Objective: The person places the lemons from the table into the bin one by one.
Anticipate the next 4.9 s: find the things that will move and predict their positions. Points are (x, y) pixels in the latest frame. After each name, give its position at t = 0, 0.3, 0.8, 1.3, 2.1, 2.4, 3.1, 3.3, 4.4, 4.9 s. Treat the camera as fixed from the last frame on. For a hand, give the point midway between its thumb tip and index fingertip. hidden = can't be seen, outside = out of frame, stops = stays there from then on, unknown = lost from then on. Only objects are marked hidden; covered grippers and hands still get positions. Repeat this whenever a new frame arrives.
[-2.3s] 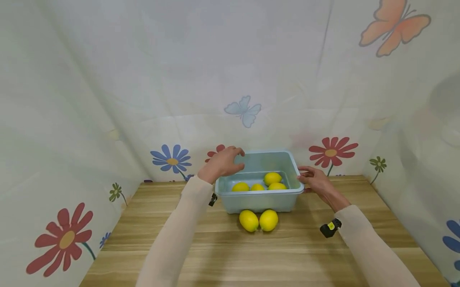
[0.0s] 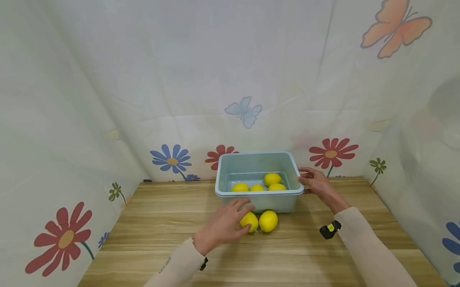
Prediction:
yellow lemon: (249, 222) (249, 222) (249, 222) (249, 223) (246, 232) (247, 230) (247, 221) (246, 218) (249, 178) (244, 169)
left hand: (248, 215) (250, 220) (251, 221) (251, 225) (247, 234) (248, 232) (247, 224) (247, 219) (250, 182) (245, 173)

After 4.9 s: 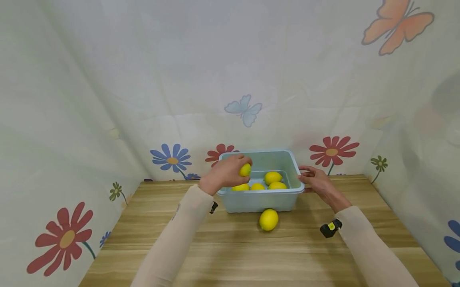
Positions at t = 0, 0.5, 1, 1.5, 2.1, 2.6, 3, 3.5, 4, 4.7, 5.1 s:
yellow lemon: (244, 168) (243, 162) (246, 157) (242, 158) (240, 160) (234, 180) stops
left hand: (245, 172) (244, 166) (247, 160) (243, 161) (241, 163) (238, 163) (239, 161) (243, 161) (247, 166) (249, 177) (256, 188)

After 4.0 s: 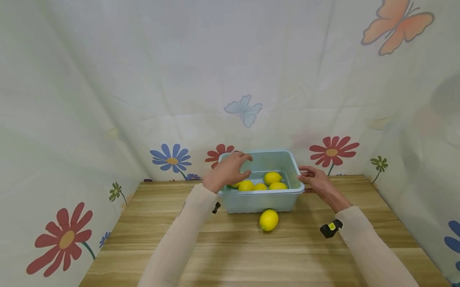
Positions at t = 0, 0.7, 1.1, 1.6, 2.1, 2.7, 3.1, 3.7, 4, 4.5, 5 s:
yellow lemon: (269, 220) (269, 220) (269, 220) (269, 220) (269, 220) (269, 220) (270, 221) (267, 230) (267, 230) (268, 227) (265, 213)
left hand: (247, 167) (249, 177) (256, 188) (266, 210) (266, 217) (269, 220) (270, 224) (267, 230) (266, 231) (267, 228) (266, 214)

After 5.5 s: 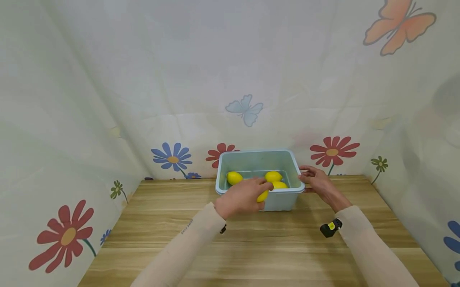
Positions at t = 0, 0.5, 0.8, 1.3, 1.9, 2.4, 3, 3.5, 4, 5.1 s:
yellow lemon: (261, 194) (256, 175) (254, 168) (256, 161) (253, 155) (252, 157) (253, 162) (257, 178) stops
left hand: (262, 196) (257, 178) (256, 170) (257, 164) (254, 159) (254, 160) (256, 161) (260, 160) (256, 159) (243, 166)

